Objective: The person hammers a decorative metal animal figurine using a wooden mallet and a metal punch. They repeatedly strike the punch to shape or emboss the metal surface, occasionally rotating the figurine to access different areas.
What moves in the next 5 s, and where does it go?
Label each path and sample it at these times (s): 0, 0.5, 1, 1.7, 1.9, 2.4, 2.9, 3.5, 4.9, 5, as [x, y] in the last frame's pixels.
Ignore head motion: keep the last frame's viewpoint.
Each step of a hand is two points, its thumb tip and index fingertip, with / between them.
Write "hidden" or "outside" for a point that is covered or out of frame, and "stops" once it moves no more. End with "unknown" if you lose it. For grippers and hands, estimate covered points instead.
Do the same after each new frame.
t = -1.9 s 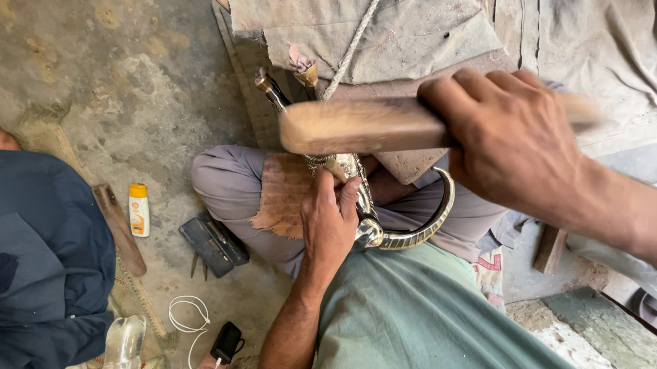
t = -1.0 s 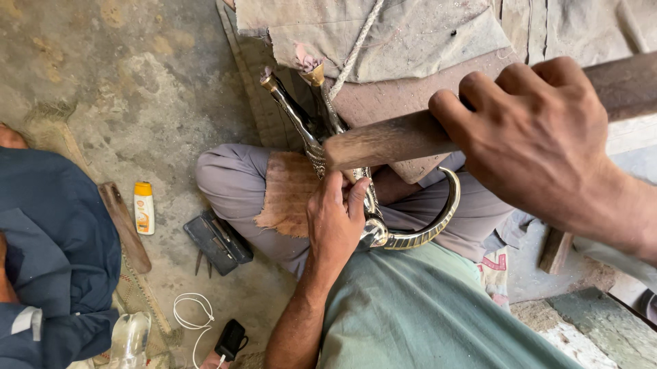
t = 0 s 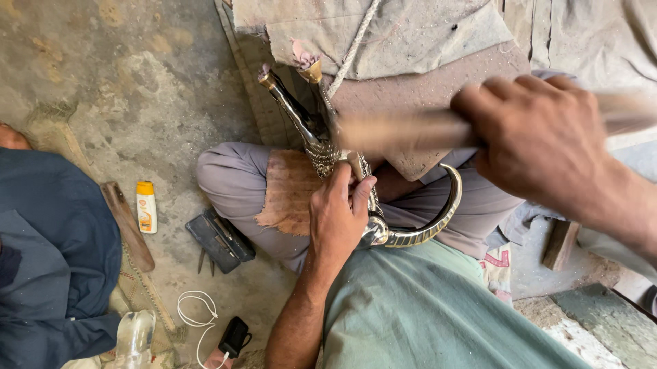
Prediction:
wooden mallet stick: [493, 123] [488, 97] [513, 126] [479, 139] [503, 132] [435, 159] [429, 131] [373, 129] [368, 146] [407, 115]
small wood-handled punch: [356, 166] [361, 158] [369, 163] [326, 168] [302, 186] [337, 184] [331, 185] [334, 190] [330, 186] [331, 185]
left hand: [375, 177]/[357, 175] [376, 173]/[362, 149] [378, 181]/[363, 160] [345, 179]/[334, 172] [323, 192]/[308, 180] [354, 199]/[344, 183] [347, 193]/[341, 188] [350, 201]/[344, 189] [346, 193]/[343, 191] [347, 194]/[344, 191]
right hand: [476, 126]/[479, 111] [497, 132]/[510, 79] [497, 130]/[491, 108] [518, 158]/[506, 119] [505, 172]/[519, 129] [477, 175]/[455, 128] [414, 123]/[397, 115] [410, 140]/[392, 109] [337, 155]/[335, 131] [361, 138]/[382, 123]

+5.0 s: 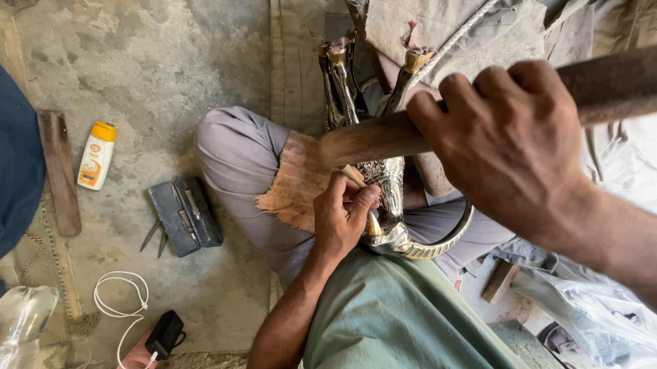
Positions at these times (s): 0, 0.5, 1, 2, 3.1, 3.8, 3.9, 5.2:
wooden mallet stick: [493, 111] [453, 118] [447, 126] [453, 140] [489, 153] [458, 122] [487, 105] [574, 188]
small wood-handled punch: [355, 177] [352, 181] [350, 182] [359, 180] hidden [346, 174] [346, 173] [277, 195]
left hand: [375, 187]/[365, 186] [373, 188]/[363, 188] [370, 189]/[361, 187] [374, 192]/[365, 178] [359, 180]/[349, 171] [365, 176]/[354, 180] [363, 176]/[353, 176] [299, 197]/[294, 195]
right hand: [436, 125]/[457, 116] [447, 115]/[422, 92] [423, 127]/[422, 106] [477, 145]/[471, 111] [487, 158]/[479, 127] [443, 112]/[439, 105] [429, 102]/[432, 95] [536, 199]/[557, 196]

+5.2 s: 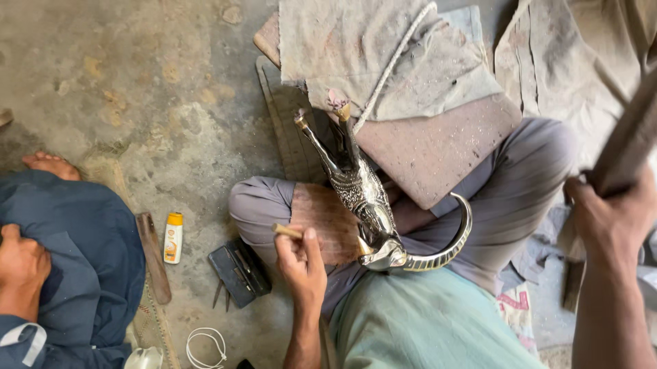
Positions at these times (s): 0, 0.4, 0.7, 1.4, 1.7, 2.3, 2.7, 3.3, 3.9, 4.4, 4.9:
wooden mallet stick: [619, 159] [513, 250] [518, 249] [531, 248] [531, 248] hidden hidden hidden hidden hidden hidden
small wood-handled punch: [292, 233] [317, 238] [340, 242] [253, 251] [247, 231] [232, 196] [179, 152] [217, 219] [273, 206] [285, 235] [255, 253]
horned metal animal figurine: [361, 195] [363, 189] [365, 193] [308, 180] [304, 165] [285, 128] [241, 111] [241, 149] [277, 144] [271, 171] [274, 178]
left hand: [310, 231]/[307, 230] [367, 250]/[355, 227] [355, 242]/[358, 235] [256, 237]/[268, 240] [251, 223]/[266, 215] [190, 173]/[232, 172] [171, 153]/[191, 135] [251, 215]/[222, 191] [302, 209]/[270, 175] [312, 227]/[287, 211] [263, 257]/[259, 246]
right hand: [573, 181]/[603, 172] [516, 230]/[536, 223] [490, 231]/[495, 214] [376, 247]/[371, 204] [346, 261]/[343, 235] [318, 179]/[318, 161] [282, 134]/[287, 114] [260, 139]/[280, 140] [310, 100]/[314, 96] [289, 166]/[288, 148] unknown

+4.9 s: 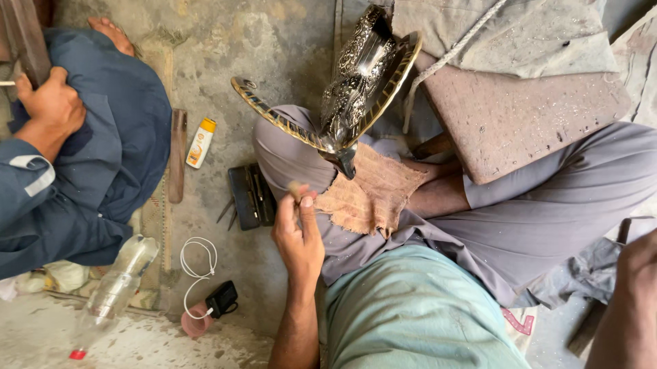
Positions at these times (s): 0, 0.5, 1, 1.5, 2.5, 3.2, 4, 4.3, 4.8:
wooden mallet stick: hidden hidden [613, 303] [490, 272] [467, 262] [412, 257] [424, 306] [433, 257] [445, 274]
small wood-handled punch: [300, 193] [285, 201] [301, 181] [320, 178] [321, 180] [324, 177] [296, 196] [286, 203] [315, 193]
left hand: [307, 198]/[305, 189] [314, 201]/[294, 188] [325, 188]/[308, 174] [339, 186]/[320, 169] [337, 189]/[322, 178] [339, 182]/[327, 177] [340, 189]/[332, 182] [309, 195]/[294, 194] [331, 190]/[316, 184]

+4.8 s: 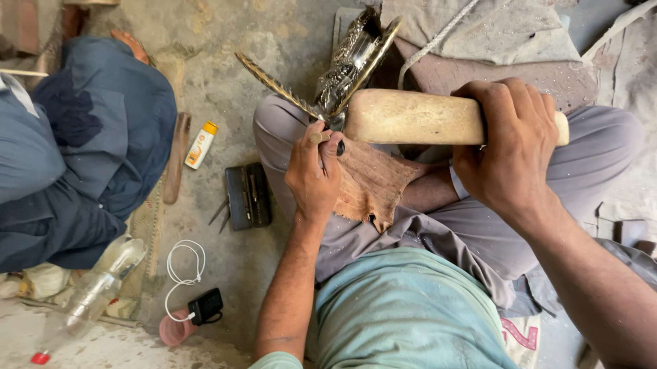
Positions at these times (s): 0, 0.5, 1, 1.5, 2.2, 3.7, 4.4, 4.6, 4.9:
wooden mallet stick: [459, 120] [498, 125] [484, 127] [432, 124] [435, 127] [463, 125] [423, 90] [440, 102] [474, 103]
small wood-handled punch: [321, 137] [320, 172] [323, 173] [318, 178] [319, 182] [316, 182] [318, 134] [330, 144] [327, 142]
left hand: [337, 135]/[323, 127] [327, 152]/[322, 138] [324, 151]/[317, 138] [320, 157]/[316, 141] [320, 156]/[317, 147] [317, 162]/[307, 152] [331, 134]/[321, 129] [332, 140]/[326, 125] [335, 141]/[339, 123]
right hand: [466, 129]/[467, 96] [459, 121]/[456, 97] [456, 117]/[451, 97] [448, 122]/[446, 94] [438, 121]/[439, 101] [429, 130]/[438, 101] [445, 116]/[451, 84] [465, 102]/[458, 81] [455, 89]/[458, 81]

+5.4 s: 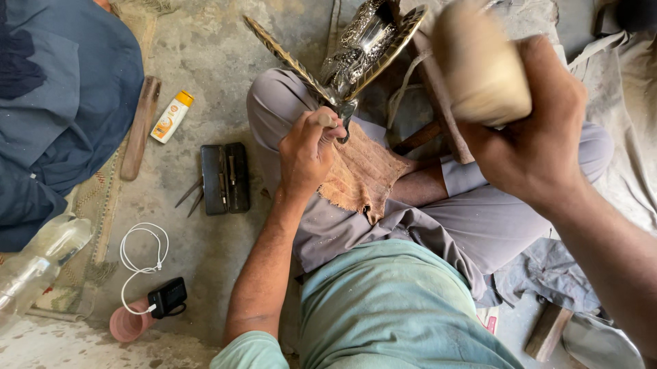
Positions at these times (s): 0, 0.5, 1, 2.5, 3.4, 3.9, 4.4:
wooden mallet stick: [491, 77] [471, 108] [480, 79] [463, 119] [474, 117] [476, 134] [526, 213]
small wood-handled punch: [325, 121] [327, 126] [329, 131] hidden hidden hidden [320, 59]
left hand: [340, 123]/[332, 118] [339, 123]/[324, 115] [336, 127]/[334, 119] [344, 138]/[337, 124] [338, 140]/[334, 126] [329, 146]/[328, 140] [310, 84]/[298, 73]
right hand: [470, 104]/[488, 79] [482, 101]/[487, 83] [457, 93]/[477, 77] [482, 116]/[486, 90] [463, 108]/[472, 85] [474, 101]/[473, 101] [490, 230]/[512, 218]

